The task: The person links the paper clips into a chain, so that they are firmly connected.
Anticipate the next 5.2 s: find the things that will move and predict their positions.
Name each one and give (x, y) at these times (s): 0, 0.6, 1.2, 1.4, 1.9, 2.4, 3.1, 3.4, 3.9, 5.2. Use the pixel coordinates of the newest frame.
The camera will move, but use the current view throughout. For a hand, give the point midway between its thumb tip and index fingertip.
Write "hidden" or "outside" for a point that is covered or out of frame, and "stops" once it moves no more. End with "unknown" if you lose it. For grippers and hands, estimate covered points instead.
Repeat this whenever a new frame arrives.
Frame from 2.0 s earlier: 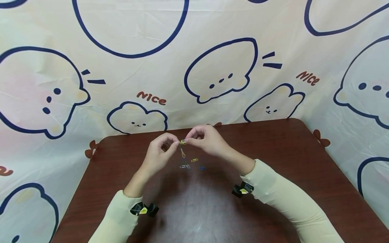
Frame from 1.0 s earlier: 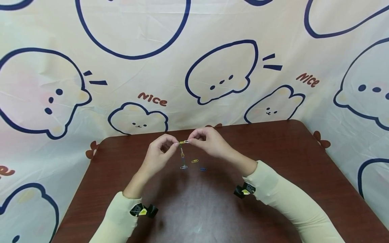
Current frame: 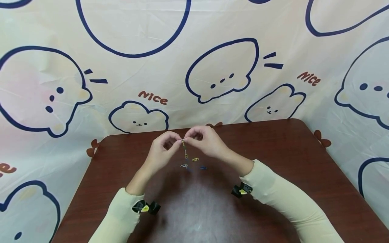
paper clip chain: (186, 155) (177, 160) (167, 164) (165, 165) (165, 166) (167, 165) stops
white paper clip: (183, 140) (175, 143) (164, 148) (162, 149) (162, 149) (165, 149) stops
blue paper clip: (203, 167) (203, 167) (203, 167) (203, 167) (203, 167) (203, 167) (203, 168) (202, 168) (202, 168) (184, 145)
left hand: (178, 141) (168, 144) (156, 150) (154, 150) (155, 151) (157, 150) (158, 150) stops
right hand: (180, 140) (192, 144) (203, 161) (204, 165) (202, 168) (201, 167) (201, 168) (201, 168) (200, 168) (183, 146)

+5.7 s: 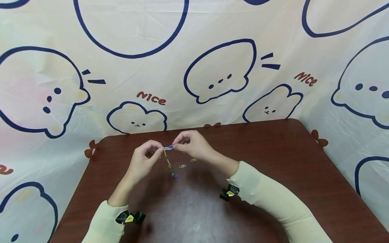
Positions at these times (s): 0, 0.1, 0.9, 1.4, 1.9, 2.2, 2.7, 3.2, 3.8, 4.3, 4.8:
paper clip chain: (169, 163) (169, 163) (168, 164) (168, 163) (170, 162) (179, 161) (175, 162) (173, 162) (173, 161) (168, 164) (162, 165)
white paper clip: (168, 148) (168, 148) (168, 149) (167, 149) (167, 148) (174, 149) (172, 151) (169, 151) (166, 150) (161, 152) (153, 154)
blue paper clip: (171, 146) (170, 146) (171, 146) (173, 148) (173, 145) (173, 145) (171, 146) (169, 146) (168, 146) (162, 148) (154, 150)
left hand: (159, 149) (159, 149) (160, 149) (158, 149) (160, 150) (159, 150) (163, 147) (163, 147) (160, 147) (154, 148) (146, 150)
right hand: (169, 147) (168, 147) (170, 146) (171, 148) (172, 146) (172, 145) (170, 146) (166, 145) (169, 145) (185, 144) (190, 153)

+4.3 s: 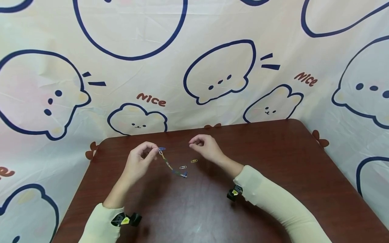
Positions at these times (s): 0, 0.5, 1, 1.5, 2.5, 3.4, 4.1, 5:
white paper clip: (161, 153) (153, 155) (153, 155) (154, 154) (155, 154) (157, 154) stops
blue paper clip: (162, 149) (154, 151) (154, 151) (155, 150) (156, 150) (158, 150) stops
yellow paper clip: (194, 161) (194, 161) (194, 161) (193, 160) (192, 161) (179, 148) (161, 147) (160, 148)
left hand: (154, 150) (146, 151) (147, 152) (147, 151) (149, 151) (150, 151) stops
right hand: (186, 145) (190, 154) (192, 157) (191, 159) (191, 161) (177, 149) (160, 147) (157, 147)

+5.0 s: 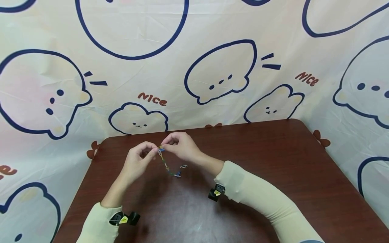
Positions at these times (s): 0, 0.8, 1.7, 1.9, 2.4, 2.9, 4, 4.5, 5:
paper clip chain: (165, 165) (164, 165) (165, 165) (164, 165) (165, 165) (175, 162) (163, 163) (155, 166) (146, 165)
blue paper clip: (162, 150) (160, 150) (159, 150) (159, 150) (161, 149) hidden (154, 153) (145, 153) (134, 152)
yellow paper clip: (161, 147) (160, 148) (165, 149) (164, 150) (166, 148) (164, 150) (151, 148) (142, 149) (131, 148)
left hand: (154, 150) (152, 149) (152, 149) (151, 148) (154, 152) (156, 149) (143, 150) (133, 151) (124, 150)
right hand: (158, 146) (158, 147) (162, 148) (163, 150) (164, 147) (163, 149) (171, 144) (179, 153) (181, 167)

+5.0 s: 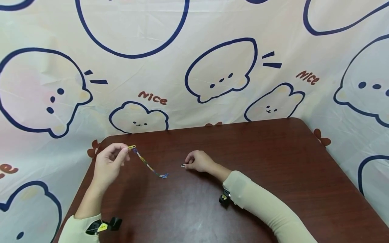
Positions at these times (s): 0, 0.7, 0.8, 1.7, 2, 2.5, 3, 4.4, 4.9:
paper clip chain: (146, 164) (144, 163) (146, 163) (149, 163) (152, 163) (158, 163) (163, 163) stops
blue paper clip: (135, 151) (135, 150) (136, 150) (141, 150) (145, 150) (154, 151) (159, 153) stops
yellow paper clip: (132, 147) (133, 146) (133, 146) (139, 146) (143, 146) (151, 148) (156, 150) stops
white paper clip: (184, 165) (182, 167) (182, 167) (182, 160) (176, 151) (165, 146) (158, 147) (162, 148) (163, 147)
left hand: (124, 149) (125, 148) (125, 148) (131, 148) (135, 148) (143, 150) (149, 151) stops
right hand: (181, 165) (180, 167) (180, 167) (181, 160) (174, 152) (165, 147) (158, 147) (162, 147) (162, 147)

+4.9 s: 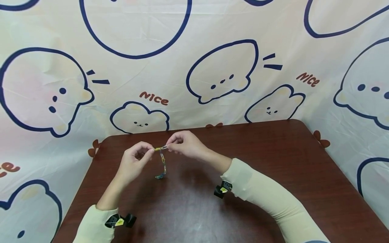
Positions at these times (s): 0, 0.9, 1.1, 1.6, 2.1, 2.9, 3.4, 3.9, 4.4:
paper clip chain: (163, 163) (169, 162) (169, 162) (167, 162) (167, 162) (189, 165) (182, 173) stops
yellow paper clip: (157, 149) (165, 149) (165, 149) (164, 150) (165, 147) (177, 148) (171, 159) stops
white paper clip: (164, 147) (165, 145) (165, 144) (163, 145) (167, 143) (179, 143) (172, 155) stops
left hand: (150, 150) (158, 146) (159, 146) (158, 146) (159, 144) (171, 145) (165, 157) stops
right hand: (163, 147) (164, 144) (163, 144) (161, 146) (175, 144) (203, 147) (199, 168) (202, 173) (204, 171)

